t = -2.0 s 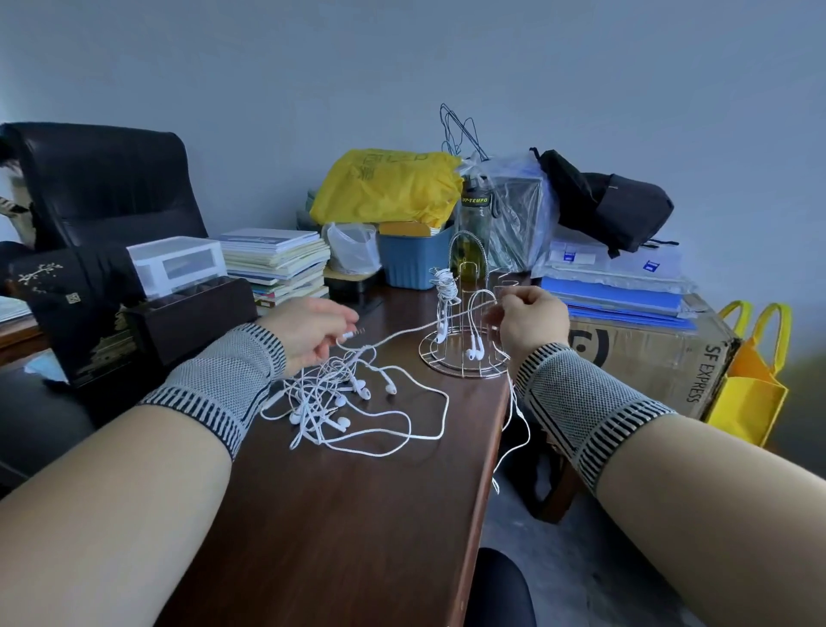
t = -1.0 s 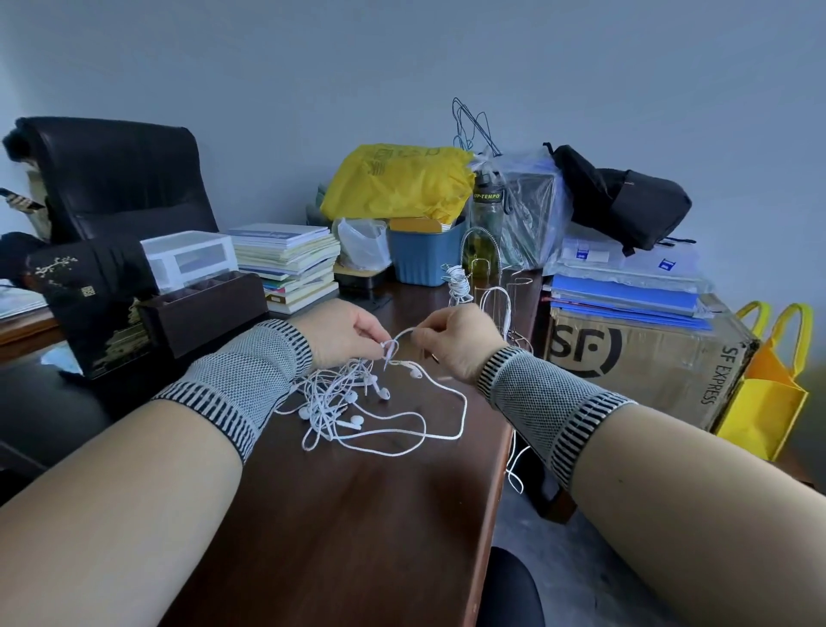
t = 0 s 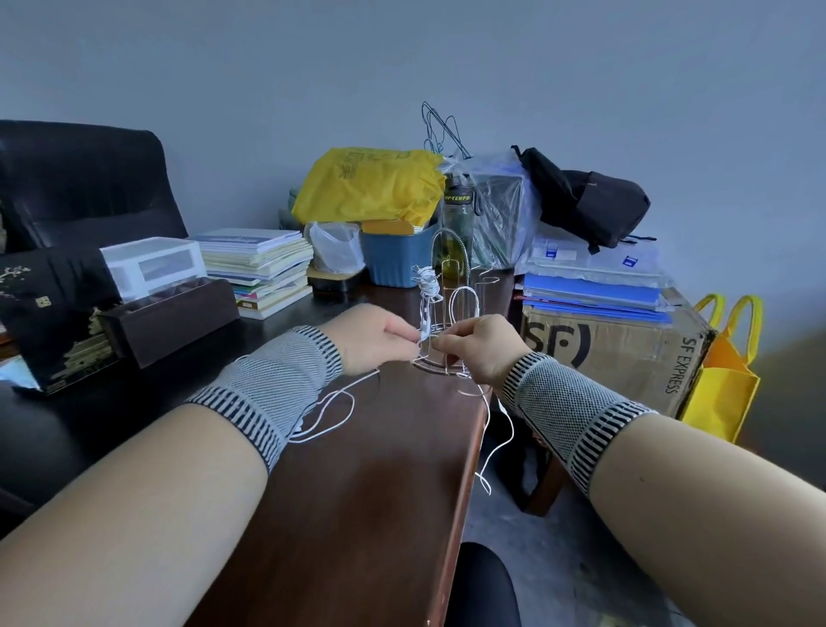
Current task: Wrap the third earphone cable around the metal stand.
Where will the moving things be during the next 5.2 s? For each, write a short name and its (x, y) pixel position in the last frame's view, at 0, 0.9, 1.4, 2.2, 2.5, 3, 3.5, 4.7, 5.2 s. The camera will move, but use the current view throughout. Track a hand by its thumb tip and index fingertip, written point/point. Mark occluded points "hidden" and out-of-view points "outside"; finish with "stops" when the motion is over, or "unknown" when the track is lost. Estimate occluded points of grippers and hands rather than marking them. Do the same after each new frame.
white earphone cable: (445, 343) (510, 352) (504, 383) (480, 336) (469, 340) (478, 328) (476, 312) (490, 356) (490, 334)
left hand: (414, 354)/(424, 345) (380, 352)/(373, 366) (453, 303)/(435, 293) (465, 303)/(469, 309) (460, 294)/(477, 307) (463, 303)/(459, 308) (445, 308)/(434, 300) (473, 319)/(475, 325) (463, 324)/(471, 320)
right hand: (434, 342)/(434, 351) (603, 315)/(591, 323) (513, 368)/(531, 385) (481, 319)/(475, 336) (464, 347)/(464, 365) (486, 326)/(486, 345) (493, 309)/(490, 327) (497, 358)/(501, 379) (502, 305)/(517, 330)

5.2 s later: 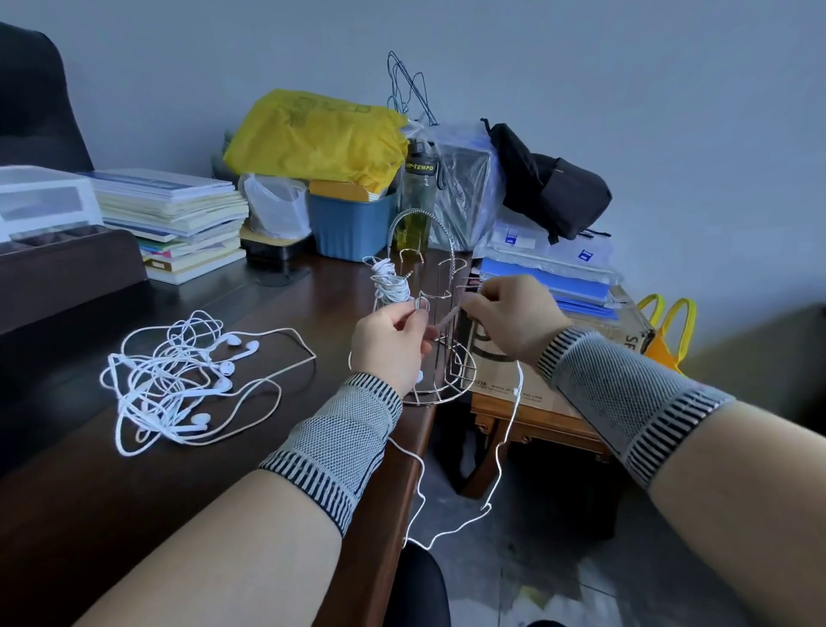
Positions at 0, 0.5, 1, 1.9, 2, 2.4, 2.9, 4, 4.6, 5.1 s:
left hand: (417, 309)/(426, 306) (420, 310)/(430, 303) (422, 305)/(426, 301) (420, 309)/(423, 300) (419, 309)/(423, 304) (418, 311)/(430, 336) (422, 306)/(440, 303) (430, 308)/(436, 313) (422, 318)/(423, 305) (437, 321)/(438, 315)
right hand: (464, 292)/(478, 321) (448, 268)/(468, 273) (429, 269)/(453, 268) (462, 325)/(458, 334) (450, 327)/(452, 342) (449, 323)/(453, 339) (437, 313)/(433, 331) (444, 305)/(440, 309) (441, 308)/(431, 311) (456, 317)/(449, 315)

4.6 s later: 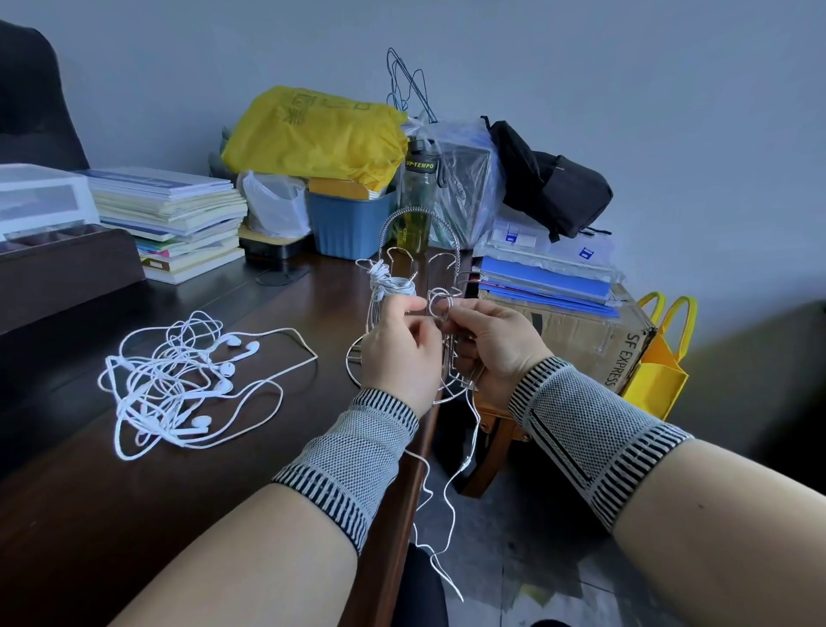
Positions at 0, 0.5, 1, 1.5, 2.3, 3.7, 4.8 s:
left hand: (426, 317)/(427, 304) (441, 320)/(442, 315) (439, 321)/(447, 351) (444, 343)/(443, 374) (451, 345)/(442, 370) (440, 317)/(445, 309) (447, 313)/(445, 310)
right hand: (445, 308)/(435, 310) (461, 316)/(454, 314) (460, 328)/(451, 321) (450, 315)/(445, 311) (436, 300)/(445, 316) (435, 306)/(435, 314) (454, 325)/(455, 333)

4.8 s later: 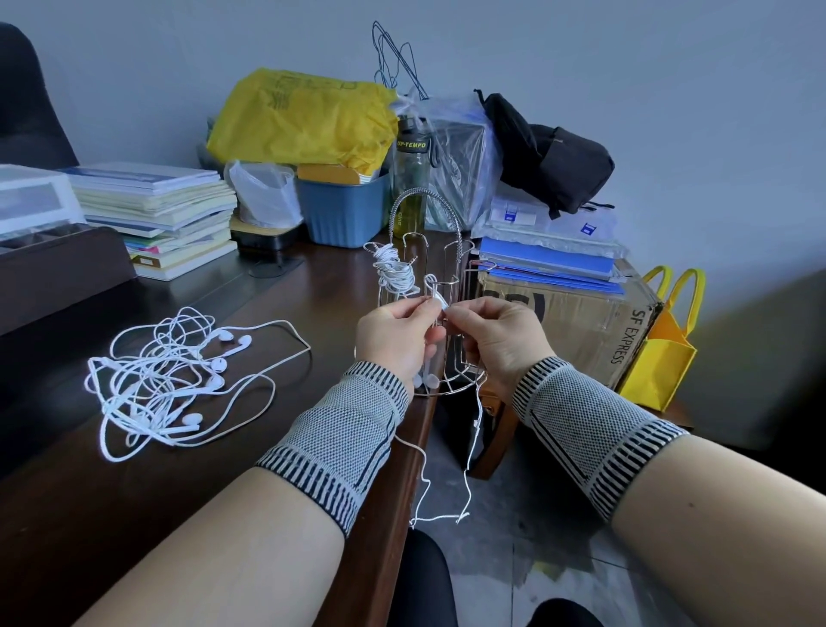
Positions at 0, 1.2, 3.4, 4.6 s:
white earphone cable: (440, 308) (452, 330) (442, 362) (447, 324)
left hand: (439, 297)/(438, 294) (438, 300)/(446, 303) (424, 323)/(429, 315) (442, 305)/(445, 312)
right hand: (447, 310)/(448, 317) (462, 341)/(471, 357) (431, 301)/(429, 309) (454, 331)/(463, 340)

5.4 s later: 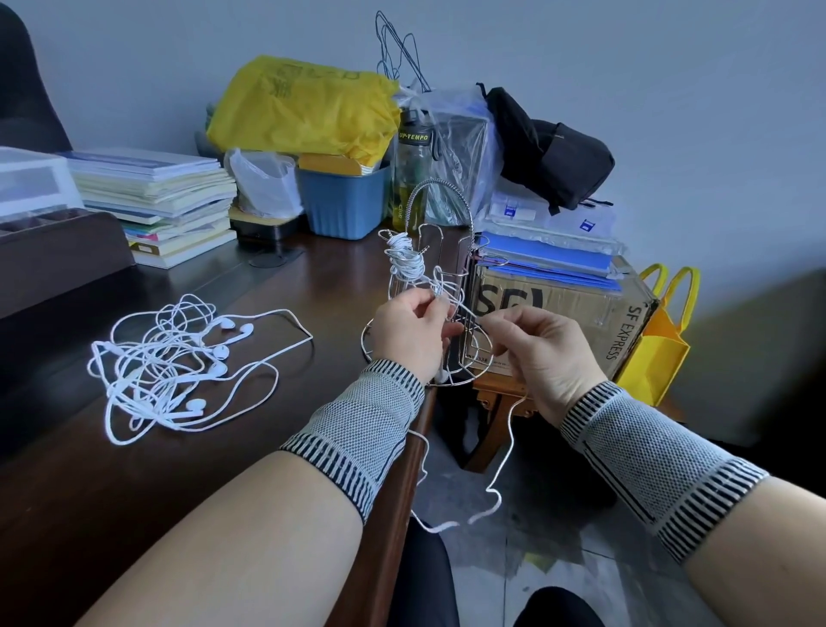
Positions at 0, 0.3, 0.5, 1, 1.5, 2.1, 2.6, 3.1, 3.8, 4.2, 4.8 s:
white earphone cable: (461, 315) (458, 312) (456, 309) (462, 298) (458, 318) (467, 313) (458, 307) (451, 301) (464, 311) (456, 295) (454, 309)
right hand: (480, 320)/(484, 329) (466, 308)/(472, 328) (465, 303)/(470, 319) (493, 306)/(497, 311) (481, 349)/(480, 349) (487, 329)/(489, 341) (473, 307)/(469, 327) (458, 295)/(470, 329) (498, 320)/(517, 345) (471, 238)/(490, 247) (425, 259)/(431, 259)

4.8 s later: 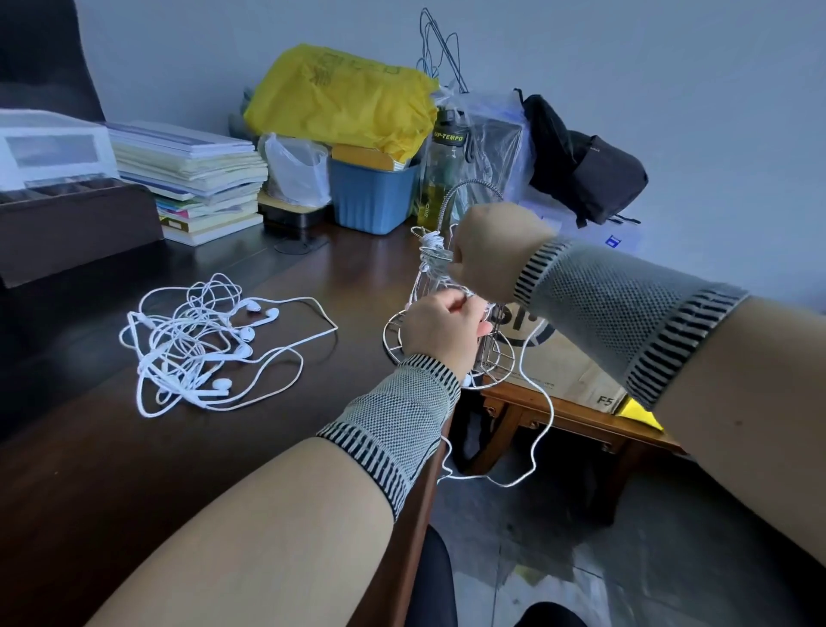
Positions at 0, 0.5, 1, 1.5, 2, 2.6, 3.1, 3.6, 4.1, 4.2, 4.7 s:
white earphone cable: (487, 313) (470, 356) (482, 304) (484, 302) (479, 298) (474, 303) (486, 302) (482, 295) (474, 343) (476, 348) (470, 302)
left hand: (471, 303)/(483, 318) (448, 307)/(452, 311) (484, 305)/(487, 320) (483, 295)/(485, 302) (482, 296)/(489, 310) (474, 305)/(486, 317) (476, 298)/(487, 308) (478, 298)/(480, 302) (473, 313)/(482, 311) (464, 315)/(473, 316) (455, 313)/(486, 308)
right hand: (463, 260)/(468, 261) (459, 296)/(455, 300) (496, 303)/(499, 318) (512, 255)/(527, 277) (475, 243)/(486, 244) (494, 311)/(480, 312) (520, 290)/(531, 311) (496, 245)/(520, 249) (471, 257)/(480, 264) (459, 270)/(479, 280) (473, 309)/(456, 302)

